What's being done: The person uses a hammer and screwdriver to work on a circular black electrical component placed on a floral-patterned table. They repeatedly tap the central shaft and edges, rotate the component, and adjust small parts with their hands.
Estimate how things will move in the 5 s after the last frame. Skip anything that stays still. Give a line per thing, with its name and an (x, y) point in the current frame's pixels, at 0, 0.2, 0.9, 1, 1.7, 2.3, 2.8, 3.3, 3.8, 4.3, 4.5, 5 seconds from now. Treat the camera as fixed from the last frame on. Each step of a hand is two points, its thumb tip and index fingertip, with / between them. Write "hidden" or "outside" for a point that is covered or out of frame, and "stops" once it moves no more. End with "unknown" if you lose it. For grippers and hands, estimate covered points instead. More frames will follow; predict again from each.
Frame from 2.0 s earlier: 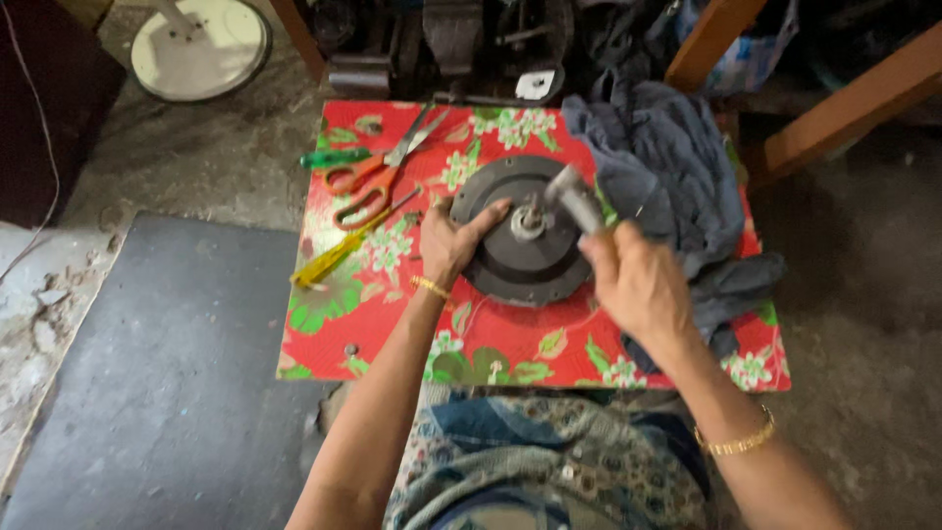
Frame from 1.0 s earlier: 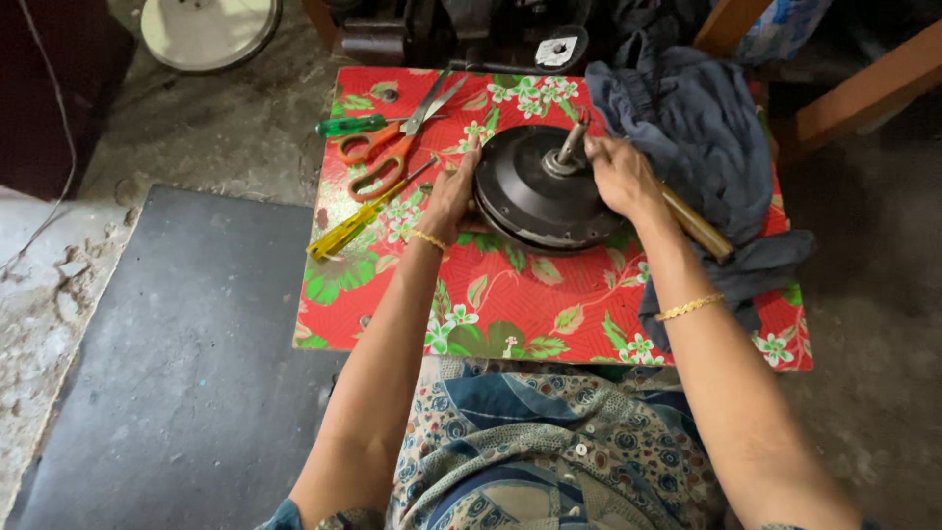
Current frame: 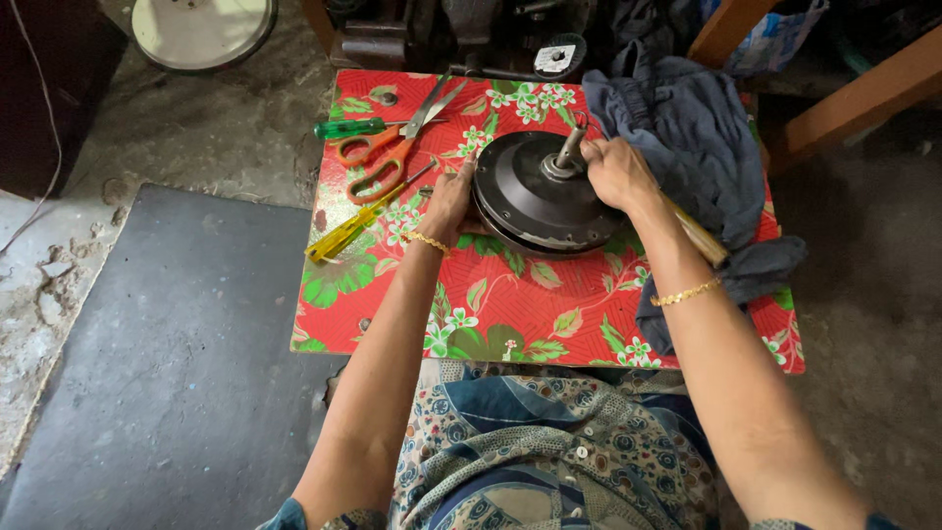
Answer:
hammer with wooden handle: (684, 224) (684, 224) (684, 224) (684, 224) (684, 224) (656, 196) (639, 233) (665, 195) (664, 200) (598, 246) (609, 242) (610, 236)
round black fan motor: (548, 191) (551, 191) (543, 192) (544, 192) (540, 203) (543, 209) (541, 209) (538, 204) stops
left hand: (470, 152)/(487, 185) (471, 153)/(487, 188) (465, 156)/(482, 184) (465, 158)/(480, 186) (525, 191)/(474, 170) (522, 191)/(478, 179) (523, 199)/(479, 179) (516, 196)/(468, 177) (513, 194)/(470, 175) (520, 193)/(475, 173) (521, 195)/(480, 174) (516, 197)/(485, 179)
right hand: (586, 145)/(590, 157) (589, 144)/(588, 148) (580, 141)/(586, 144) (580, 140)/(585, 143) (579, 151)/(591, 147) (646, 205)/(659, 187) (608, 253)/(612, 203) (635, 219)/(648, 174) (648, 236)/(664, 197) (586, 262)/(604, 234) (599, 267)/(617, 234) (598, 255)/(613, 224)

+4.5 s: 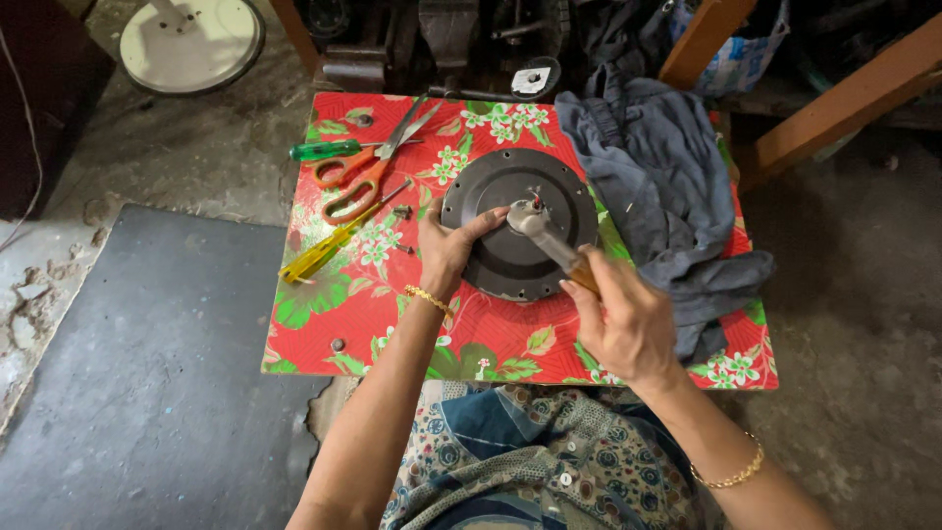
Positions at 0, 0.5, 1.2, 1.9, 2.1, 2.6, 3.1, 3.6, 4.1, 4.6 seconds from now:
hammer with wooden handle: (571, 264) (573, 258) (590, 219) (580, 212) (586, 199) (618, 173) (631, 190) (615, 192) (644, 218) (644, 218)
left hand: (498, 215)/(460, 194) (494, 217)/(465, 199) (494, 213)/(466, 196) (498, 211)/(473, 195) (500, 211)/(473, 192) (494, 210)/(471, 195) (488, 205)/(462, 192) (492, 208)/(465, 189) (502, 160)/(474, 161) (502, 177)/(471, 160)
right hand: (572, 286)/(589, 254) (570, 274)/(584, 243) (584, 236)/(597, 234) (575, 228)/(590, 211) (580, 218)/(589, 196) (613, 193)/(626, 186) (622, 205)/(642, 218) (616, 172)/(616, 169) (549, 166)/(553, 152) (530, 162)/(542, 154)

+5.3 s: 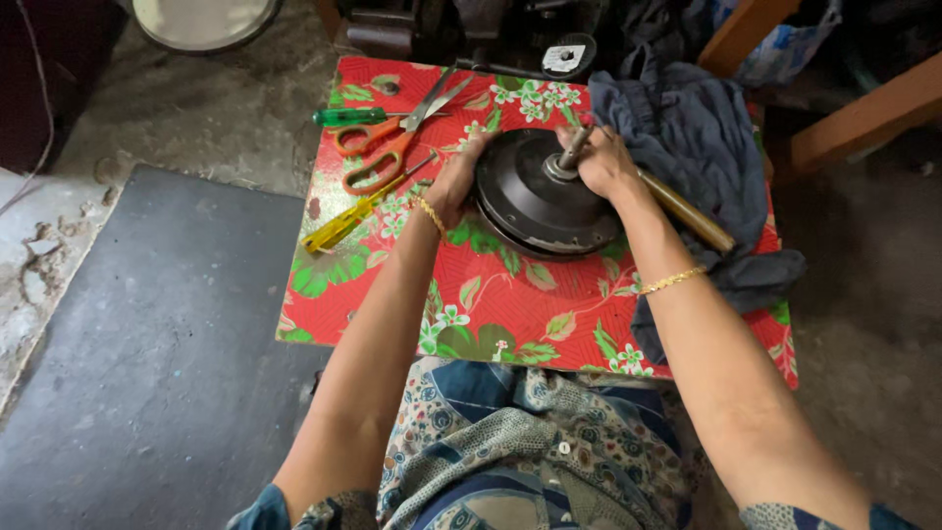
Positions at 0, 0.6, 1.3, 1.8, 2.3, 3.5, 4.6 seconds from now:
round black fan motor: (548, 191) (543, 188) (544, 190) (539, 191) (542, 195) (540, 211) (549, 187)
small dark screw: (416, 188) (416, 188) (416, 188) (416, 188) (416, 188) (454, 151) hidden
left hand: (478, 136)/(500, 138) (472, 147)/(492, 134) (468, 143)/(490, 133) (486, 164)/(486, 132) stops
right hand: (559, 132)/(562, 135) (563, 130)/(565, 132) (567, 138)/(559, 127) (562, 126)/(570, 135) (591, 101)/(588, 98) (461, 152)/(463, 156) (490, 227)/(490, 220)

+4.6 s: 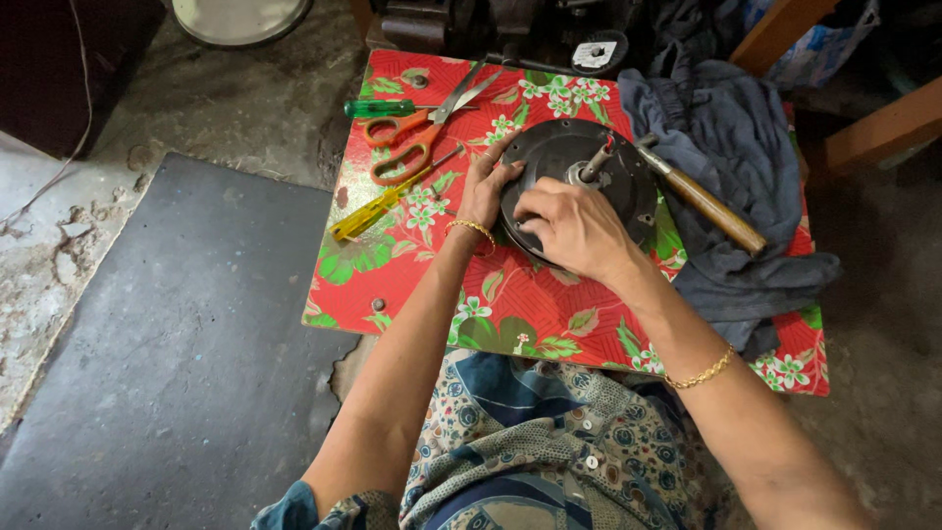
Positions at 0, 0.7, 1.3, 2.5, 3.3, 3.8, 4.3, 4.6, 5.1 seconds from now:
left hand: (513, 170)/(515, 133) (506, 163)/(513, 130) (503, 168)/(514, 134) (505, 165)/(514, 136) (504, 163)/(510, 146) (501, 149)/(511, 135) (502, 146)/(514, 133) (523, 165)/(515, 132) (542, 188)/(525, 134)
right hand: (521, 222)/(521, 216) (512, 218)/(523, 213) (534, 197)/(542, 192) (531, 189)/(536, 182) (531, 191)/(535, 183) (538, 199)/(540, 190) (533, 201)/(537, 194) (527, 210)/(530, 205) (536, 229)/(536, 220)

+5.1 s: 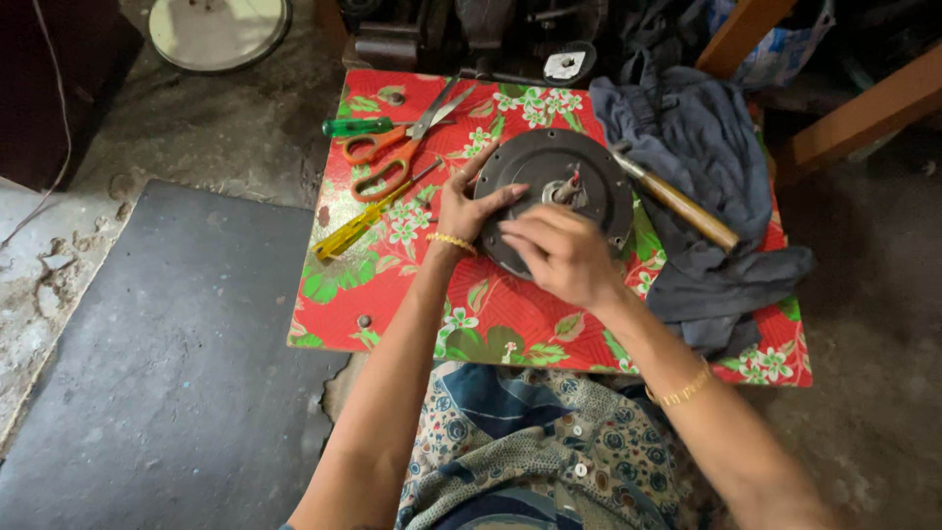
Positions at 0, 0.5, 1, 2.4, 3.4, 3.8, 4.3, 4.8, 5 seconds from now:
hammer with wooden handle: (671, 199) (663, 198) (660, 199) (651, 137) (643, 174) (644, 175) (609, 186) (612, 175) (607, 176)
left hand: (516, 195)/(498, 143) (523, 170)/(489, 118) (529, 169)/(525, 123) (594, 224)/(518, 104) (592, 222)/(514, 108) (588, 224)/(514, 109) (565, 227)/(525, 97) (573, 204)/(519, 143) (575, 211)/(532, 142)
right hand: (510, 236)/(510, 227) (640, 189)/(644, 171) (642, 182)/(652, 170) (648, 156)/(656, 121) (646, 188)/(648, 161) (644, 180)/(648, 156) (609, 193)/(607, 169) (614, 183)/(616, 161) (608, 181)/(608, 159)

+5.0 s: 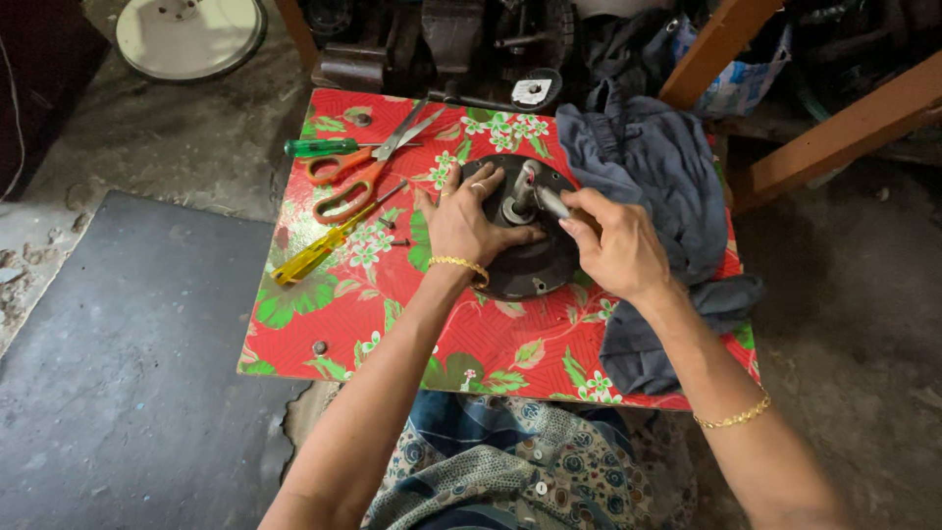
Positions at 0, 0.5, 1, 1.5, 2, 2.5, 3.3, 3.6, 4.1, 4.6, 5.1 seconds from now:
hammer with wooden handle: (564, 212) (585, 193) (587, 229) (624, 196) (586, 201) (573, 213) (574, 212) (641, 160) (593, 211) (655, 182) (631, 200)
left hand: (537, 242)/(496, 173) (533, 243)/(495, 172) (533, 239)/(495, 168) (532, 238)/(495, 168) (532, 243)/(502, 167) (521, 232)/(507, 150) (521, 251)/(503, 167) (518, 251)/(503, 167) (520, 250)/(501, 168) (521, 248)/(501, 165) (527, 254)/(504, 172)
right hand: (565, 216)/(565, 195) (588, 191)/(590, 172) (588, 233)/(591, 212) (618, 212)/(623, 194) (586, 206)/(591, 186) (574, 222)/(576, 202) (577, 217)/(579, 197) (624, 180)/(625, 167) (594, 221)/(602, 207) (635, 200)/(645, 188) (620, 202)/(630, 187)

